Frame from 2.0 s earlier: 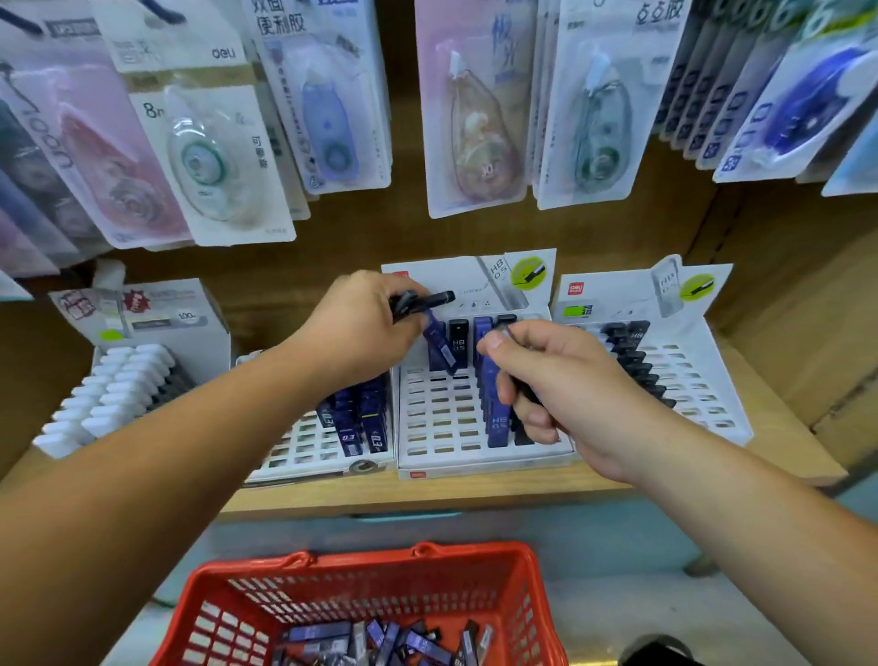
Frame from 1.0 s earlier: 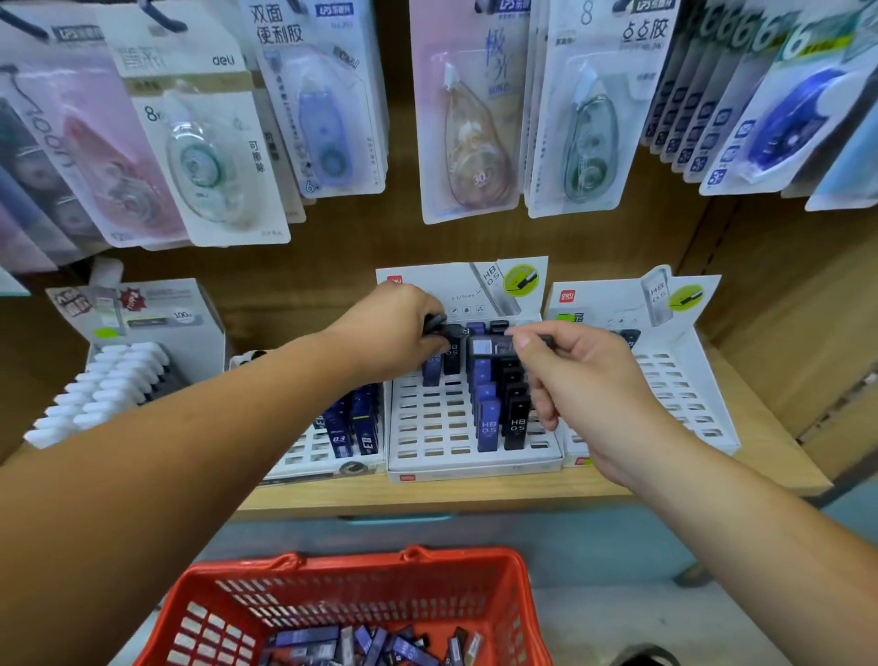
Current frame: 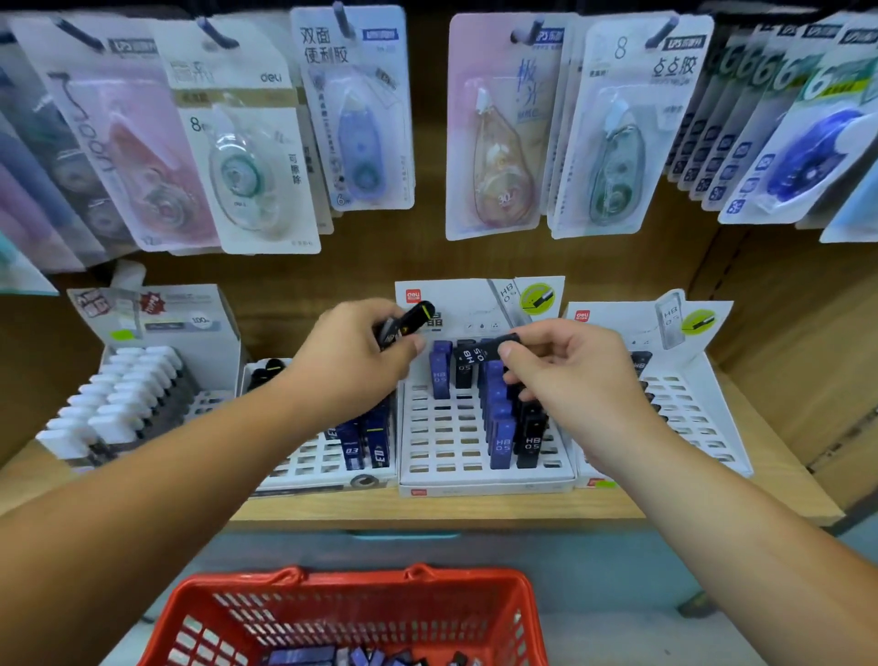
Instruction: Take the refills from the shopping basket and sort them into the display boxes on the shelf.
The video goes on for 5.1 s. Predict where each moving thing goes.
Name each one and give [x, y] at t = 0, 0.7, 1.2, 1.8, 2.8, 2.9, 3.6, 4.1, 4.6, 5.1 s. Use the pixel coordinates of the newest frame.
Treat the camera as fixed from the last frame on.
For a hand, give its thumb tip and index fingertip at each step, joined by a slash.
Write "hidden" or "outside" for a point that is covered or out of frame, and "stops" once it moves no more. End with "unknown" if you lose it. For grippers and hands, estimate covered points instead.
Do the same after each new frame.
black refill tube with yellow stripe: [409, 321] [354, 370] [309, 372] [340, 384] [471, 334] [476, 340] [521, 367] [485, 407] [701, 417] [712, 437]
black HB 0.5 refill case: [490, 350] [494, 401] [417, 454] [445, 444] [613, 444] [614, 441] [628, 439] [567, 456] [724, 460] [760, 492]
black rounded 0.3 refill tube: hidden [337, 394] [300, 398] [318, 402] [566, 367] [569, 363] [592, 360] [541, 355] [735, 366] [737, 402]
black HB 0.5 refill case: hidden [374, 489] [381, 469] [402, 428] [467, 375] [469, 379] [468, 365] [467, 356] stops
black rectangular lead refill case: hidden [362, 441] [349, 432] hidden hidden hidden [499, 378] [406, 433] [578, 382] [661, 371]
left hand: [425, 333]/[417, 337] [385, 358]/[398, 390] [332, 350]/[350, 379] [370, 396]/[371, 402] [468, 348]/[477, 342] [473, 356]/[480, 351] [552, 389]/[540, 398] [441, 393]/[481, 417] [587, 351]/[579, 336] [649, 356]/[659, 351]
right hand: [509, 347]/[507, 341] [476, 362]/[459, 365] [375, 466]/[376, 470] [406, 448]/[395, 449] [564, 393]/[557, 389] [569, 390]/[560, 385] [560, 375]/[556, 378] [520, 382]/[522, 406] [693, 376]/[685, 394] [707, 402]/[700, 425]

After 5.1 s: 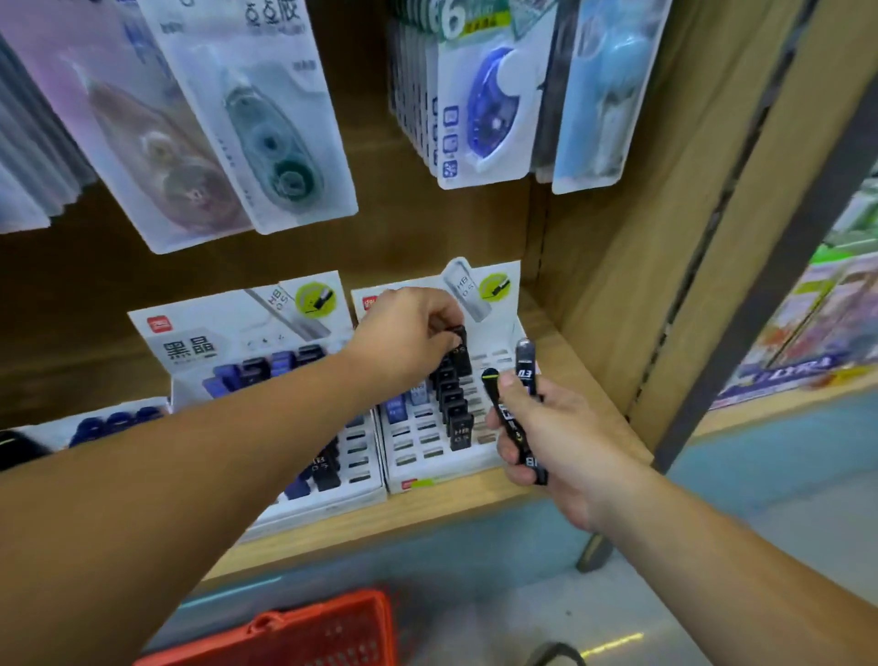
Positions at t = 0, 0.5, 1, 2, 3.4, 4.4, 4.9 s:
black refill tube with yellow stripe: [508, 412] [523, 398] [494, 415] [511, 395] [295, 479] [35, 462] [41, 462]
black HB 0.5 refill case: [538, 464] [542, 454] [514, 455] [443, 348] [395, 365] hidden hidden
black rounded 0.3 refill tube: [525, 371] [541, 363] [506, 365] [523, 358] [290, 416] [45, 481] [54, 482]
left hand: [453, 336]/[461, 329] [452, 338]/[462, 346] [489, 365]/[476, 369] [418, 335]/[417, 326] [237, 437]/[231, 464] outside outside/[4, 444]
right hand: [499, 376]/[496, 402] [517, 373]/[499, 386] [483, 396]/[469, 389] [490, 374]/[480, 375] [296, 444]/[278, 463] [28, 461]/[64, 449] [36, 467]/[77, 452]

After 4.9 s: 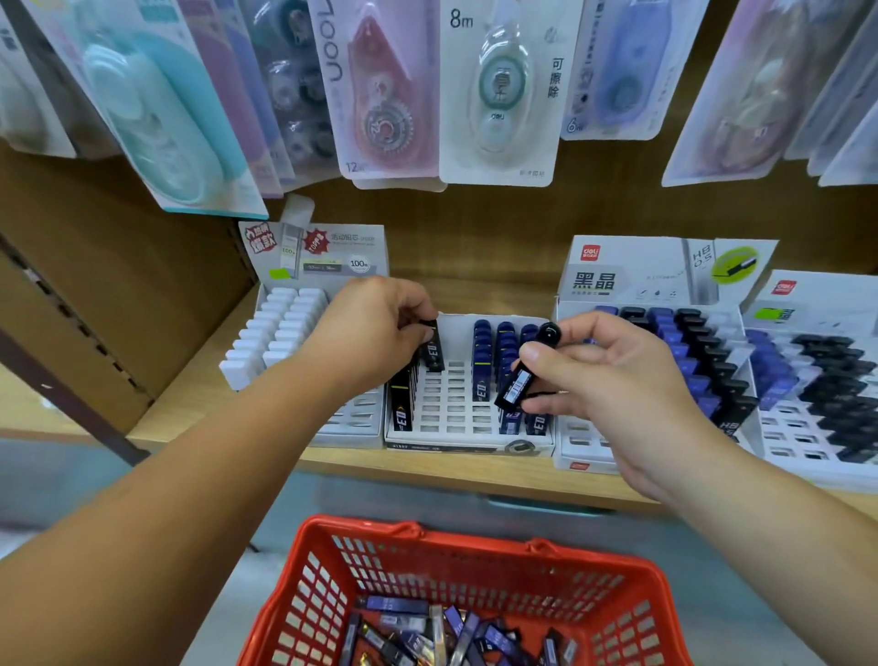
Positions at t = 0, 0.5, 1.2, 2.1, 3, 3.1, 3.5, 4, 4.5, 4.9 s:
black refill tube with yellow stripe: [432, 346] [432, 347] hidden hidden [424, 364] [424, 364] hidden hidden hidden hidden
black rounded 0.3 refill tube: [527, 368] [523, 370] [536, 348] [428, 350] [426, 348] [426, 349] [428, 351] [429, 357] stops
left hand: [422, 329]/[431, 323] [419, 325]/[432, 315] [507, 373]/[490, 339] [390, 399]/[389, 369] [361, 462]/[351, 442] [365, 474]/[355, 457] [372, 472]/[371, 439] [392, 457]/[396, 427] [420, 542]/[430, 519] outside
right hand: [526, 352]/[541, 348] [523, 357]/[537, 350] [521, 346]/[530, 340] [434, 341]/[442, 330] [428, 380]/[414, 326] [433, 384]/[424, 330] [436, 343]/[429, 336] [443, 344]/[428, 331] [461, 528]/[462, 504] [524, 661]/outside

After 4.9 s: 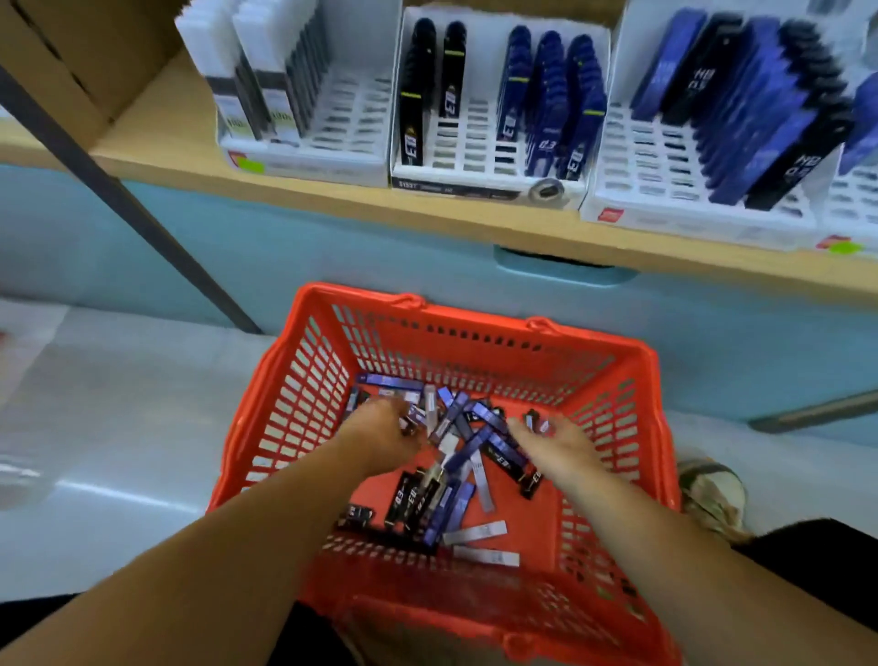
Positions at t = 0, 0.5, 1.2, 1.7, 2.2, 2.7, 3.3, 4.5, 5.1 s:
bunch of mostly blue refill cases: hidden hidden hidden hidden hidden hidden [434, 457] [416, 451] [415, 428]
bunch of black and blue refill cases: hidden hidden hidden hidden hidden hidden [503, 458] [485, 458] [495, 412]
black refill tube with gold lettering: hidden hidden hidden hidden hidden hidden hidden [485, 454] [491, 384]
left hand: [425, 438]/[407, 428] [426, 434]/[355, 407] [457, 410]/[414, 410] [477, 441]/[430, 412] [498, 451]/[480, 428] [463, 433]/[460, 429] [457, 488]/[430, 435] [440, 465]/[421, 445] [441, 399]/[439, 401]
right hand: [508, 419]/[527, 434] [479, 410]/[540, 418] [469, 403]/[491, 411] [483, 403]/[484, 411] [487, 415]/[485, 423] [499, 420]/[494, 414] [477, 485]/[504, 448] [475, 469]/[488, 454] [448, 414]/[461, 417]

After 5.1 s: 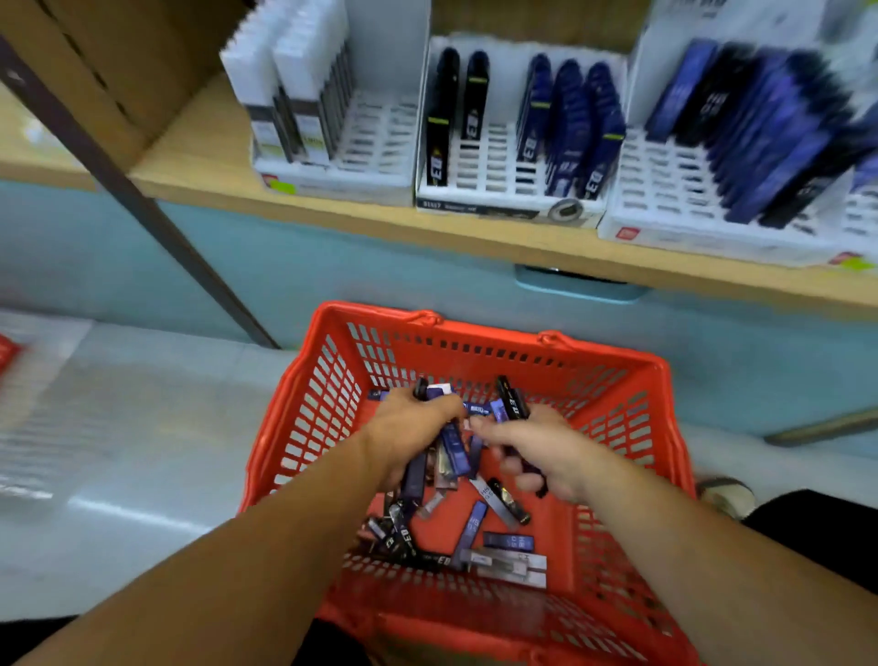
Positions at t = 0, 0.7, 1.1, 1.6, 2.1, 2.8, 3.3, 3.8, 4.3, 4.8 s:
bunch of mostly blue refill cases: [436, 442] [409, 268] [391, 233] [257, 207] [204, 215] [205, 182] [289, 170] [315, 158] [318, 151] [283, 159]
bunch of black and blue refill cases: [513, 426] [589, 225] [595, 118] outside [327, 22] outside [421, 51] [446, 70] [453, 104] [471, 124]
clear refill case with white cap: hidden [512, 262] [507, 127] [387, 74] [296, 100] [279, 104] [286, 73] stops
clear refill case with white cap: hidden [401, 183] [399, 133] [234, 114] [165, 122] [240, 166] [304, 204] [328, 160] [364, 140] [362, 136]
black refill tube with gold lettering: [509, 398] [587, 169] [624, 52] outside [321, 23] outside [419, 11] [453, 2] [448, 61] [464, 79]
left hand: [461, 413]/[459, 415] [474, 190]/[470, 209] [472, 152]/[450, 145] [308, 110]/[313, 133] [238, 148]/[229, 137] [196, 7]/[241, 101] [342, 12]/[372, 112] [370, 52]/[358, 97] [338, 48]/[339, 70] [278, 61]/[277, 70]
right hand: [468, 428]/[479, 432] [493, 241]/[498, 240] [496, 101]/[509, 121] outside [279, 61]/[309, 47] [251, 43]/[289, 35] [340, 75]/[353, 85] [363, 60]/[385, 95] [357, 140]/[378, 154] [395, 166]/[410, 164]

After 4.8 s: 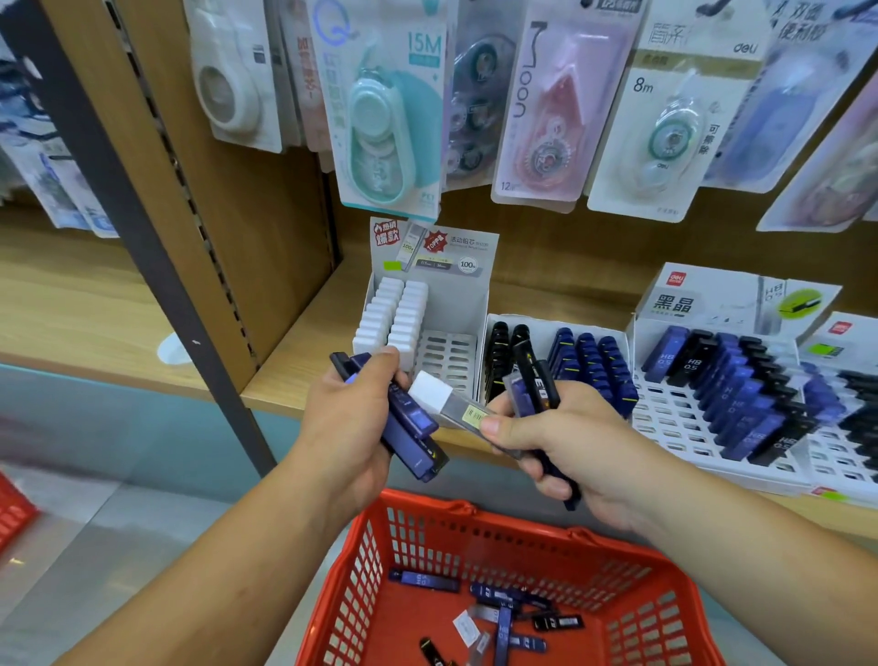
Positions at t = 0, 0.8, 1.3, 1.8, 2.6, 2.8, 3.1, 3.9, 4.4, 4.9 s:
bunch of mostly blue refill cases: [394, 416] [412, 456] [411, 461] [389, 431] [392, 421] [387, 415] [394, 416] [520, 419] [542, 413] [493, 390]
bunch of black and blue refill cases: [538, 405] [546, 380] [566, 355] [496, 248] [465, 274] [448, 278] [451, 283] [628, 389] [628, 406] [674, 380]
clear refill case with white cap: [458, 409] [464, 416] [490, 400] [449, 297] [444, 312] [437, 316] [435, 322] [464, 308] stops
black refill tube with gold lettering: [532, 375] [546, 353] [573, 322] [495, 245] [463, 274] [448, 278] [451, 283] [624, 359] [620, 398] [580, 388]
left hand: [398, 350]/[399, 358] [466, 380]/[467, 400] [480, 414]/[469, 414] [408, 341]/[411, 361] [411, 336]/[410, 356] [400, 328]/[405, 355] [404, 325]/[406, 352] [579, 368]/[565, 379] [610, 357]/[591, 379] [561, 347]/[546, 354]
right hand: [481, 430]/[491, 426] [484, 379]/[479, 367] [499, 358]/[506, 347] [459, 271]/[472, 265] [446, 297]/[450, 269] [449, 295]/[443, 274] [446, 305]/[448, 299] [565, 401]/[567, 406] [570, 436]/[602, 440] [603, 390]/[599, 395]

